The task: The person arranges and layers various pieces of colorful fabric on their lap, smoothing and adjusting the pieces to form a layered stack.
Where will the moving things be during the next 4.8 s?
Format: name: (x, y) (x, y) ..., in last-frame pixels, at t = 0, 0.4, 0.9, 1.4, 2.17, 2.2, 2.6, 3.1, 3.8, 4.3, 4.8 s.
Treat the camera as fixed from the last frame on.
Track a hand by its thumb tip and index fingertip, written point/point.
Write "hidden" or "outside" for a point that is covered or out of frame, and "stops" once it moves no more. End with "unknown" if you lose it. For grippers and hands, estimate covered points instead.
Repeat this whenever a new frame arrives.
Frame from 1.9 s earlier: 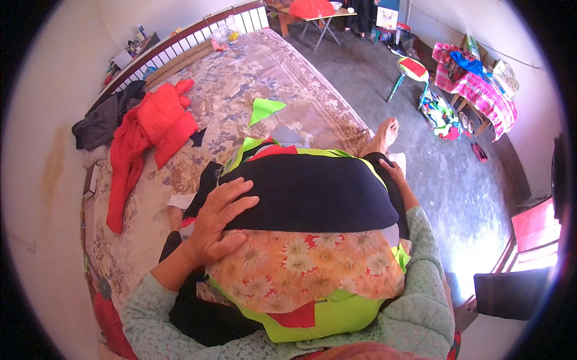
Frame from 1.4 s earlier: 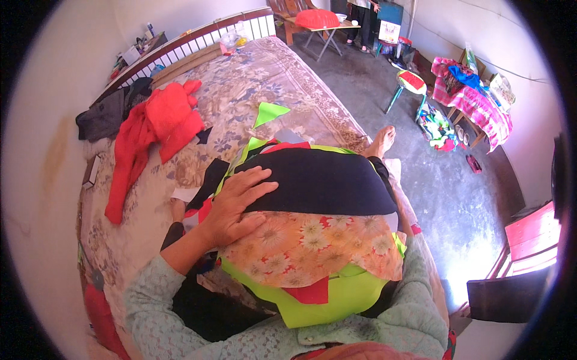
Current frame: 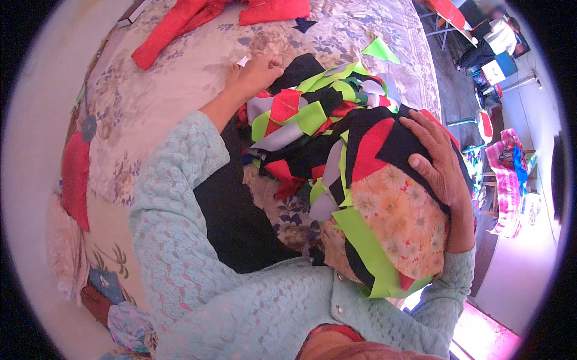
wide black fabric piece: (299, 70) (295, 71) (300, 69) (294, 63) (412, 87) (412, 92) (401, 114) (358, 61) (433, 76) (440, 130) (424, 228)
red fabric piece: (285, 105) (285, 105) (283, 104) (291, 94) (374, 158) (374, 162) (343, 164) (310, 142) (295, 164) stops
neon green fabric scrap: (307, 119) (307, 119) (307, 119) (306, 120) (367, 169) (366, 171) (280, 129) (272, 188) stops
left hand: (282, 73)/(277, 66) (268, 97)/(262, 84) (267, 83)/(264, 81) (281, 60)/(280, 59) (395, 67)/(419, 71) (396, 70)/(421, 76) (380, 96)/(406, 104) (363, 58)/(372, 37) (348, 44)/(339, 36) (357, 65)/(358, 49) (390, 169)/(388, 153)
right hand: (409, 160)/(408, 121) (405, 165)/(407, 123) (407, 160)/(408, 124) (405, 153)/(404, 120) (409, 152)/(420, 109) (408, 153)/(418, 111) (389, 156)/(398, 99) (359, 83)/(361, 71) (491, 108)/(491, 98) (521, 152)/(511, 138) (502, 244)/(494, 233)

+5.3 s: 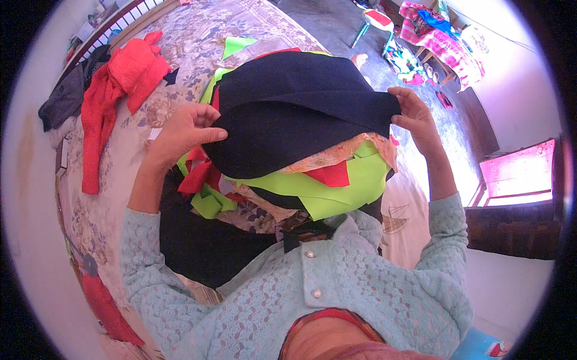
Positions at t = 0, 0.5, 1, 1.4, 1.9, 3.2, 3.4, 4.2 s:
wide black fabric piece: (298, 126) (297, 126) (303, 128) (302, 137) (280, 146) stops
pointed neon green fabric piece: hidden hidden hidden hidden (186, 149) (178, 132) (162, 126) (173, 153)
left hand: (224, 134)/(221, 124) (214, 135)/(217, 127) (223, 124)/(227, 110) (221, 128)/(224, 108) (200, 114)/(200, 104) (169, 120)/(165, 123) (155, 111)/(151, 112) (155, 90)/(163, 85)
right hand: (394, 118)/(390, 90) (407, 94)/(401, 90) (411, 112)/(396, 117) (422, 120)/(407, 124) (378, 70)/(368, 38) (237, 131)/(225, 107) (237, 128)/(223, 105) (237, 122)/(210, 73)

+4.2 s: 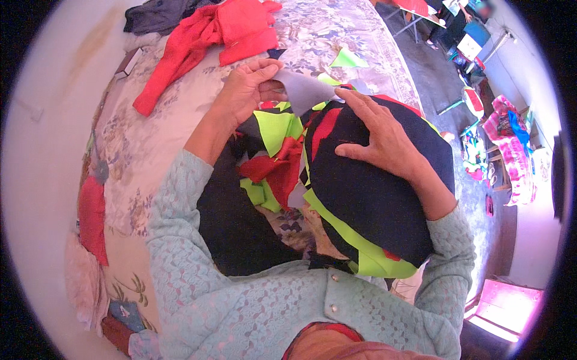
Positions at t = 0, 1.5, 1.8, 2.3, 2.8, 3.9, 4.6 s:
gray fabric piece: (304, 90) (385, 96) (430, 66) (361, 136) (360, 141) (364, 144) (364, 144)
tapered black fabric piece: hidden hidden hidden hidden hidden (252, 138) (244, 98)
left hand: (274, 65)/(282, 65) (320, 96)/(321, 90) (316, 109)/(318, 104) (316, 116)/(317, 112) (321, 117)/(320, 117) (254, 124)/(235, 101) (232, 78)/(236, 71)
right hand: (341, 150)/(342, 89) (416, 73)/(406, 71) (448, 39)/(438, 45) (436, 79)/(400, 83) (391, 121)/(401, 121) (362, 158)/(355, 116) (360, 154)/(354, 116)

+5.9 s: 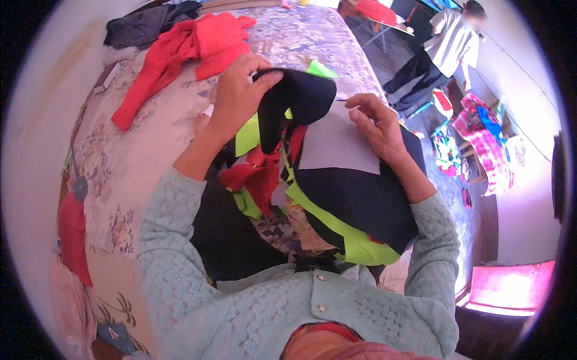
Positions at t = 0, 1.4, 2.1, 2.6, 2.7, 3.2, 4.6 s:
tapered black fabric piece: (293, 97) (403, 81) (417, 121) (375, 163) (376, 160) (376, 164) (349, 168)
left hand: (276, 76)/(270, 71) (363, 77)/(369, 57) (346, 96)/(359, 82) (309, 168)/(332, 157) (307, 168)/(330, 157) (308, 159)/(328, 156) (264, 137)/(284, 117)
right hand: (351, 115)/(351, 104) (460, 101)/(455, 86) (469, 150)/(476, 145) (438, 203)/(440, 193) (446, 198)/(449, 189) (449, 202)/(450, 195) (390, 145)/(378, 101)

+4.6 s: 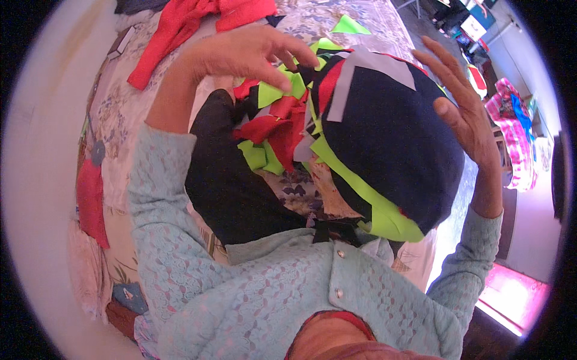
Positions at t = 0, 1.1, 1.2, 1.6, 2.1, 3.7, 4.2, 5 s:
pointed neon green fabric piece: (278, 90) (270, 53) (263, 44) (245, 19) (298, 83) hidden hidden hidden
long black fabric piece: hidden (284, 69) (272, 66) (262, 60) (267, 110) (299, 66) (356, 40) (440, 64)
left hand: (288, 84)/(313, 64) (261, 68)/(258, 64) (257, 60)/(254, 54) (252, 30)/(252, 27) (283, 71)/(275, 63) (323, 46)/(343, 28) (367, 31)/(377, 14) (395, 3)/(398, 0)
right hand: (437, 108)/(422, 57) (363, 117)/(354, 76) (363, 116)/(354, 75) unknown

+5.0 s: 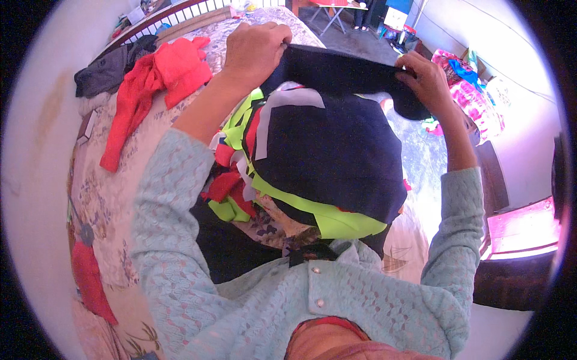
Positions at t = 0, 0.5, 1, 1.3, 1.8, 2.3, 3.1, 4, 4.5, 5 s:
long black fabric piece: (343, 74) (333, 103) (328, 100) (343, 103) stops
neon green fabric piece: hidden hidden hidden hidden (237, 135) (237, 135) (232, 137) (265, 120) (270, 127) (265, 129)
left hand: (280, 45)/(282, 41) (276, 101)/(281, 101) (257, 112)/(268, 108) (234, 107)/(244, 99) (223, 136)/(227, 128) (232, 159)/(234, 155) (227, 134)/(223, 138) (261, 119)/(263, 122) (270, 123)/(271, 119) (269, 140)/(268, 126)
right hand: (400, 74)/(399, 65) (398, 128)/(394, 122) (418, 143)/(408, 131) (355, 74)/(344, 47) (293, 134)/(275, 108) (287, 136)/(271, 111) (284, 133)/(269, 110) (284, 126)/(272, 73) (290, 129)/(279, 110) (286, 114)/(284, 108)

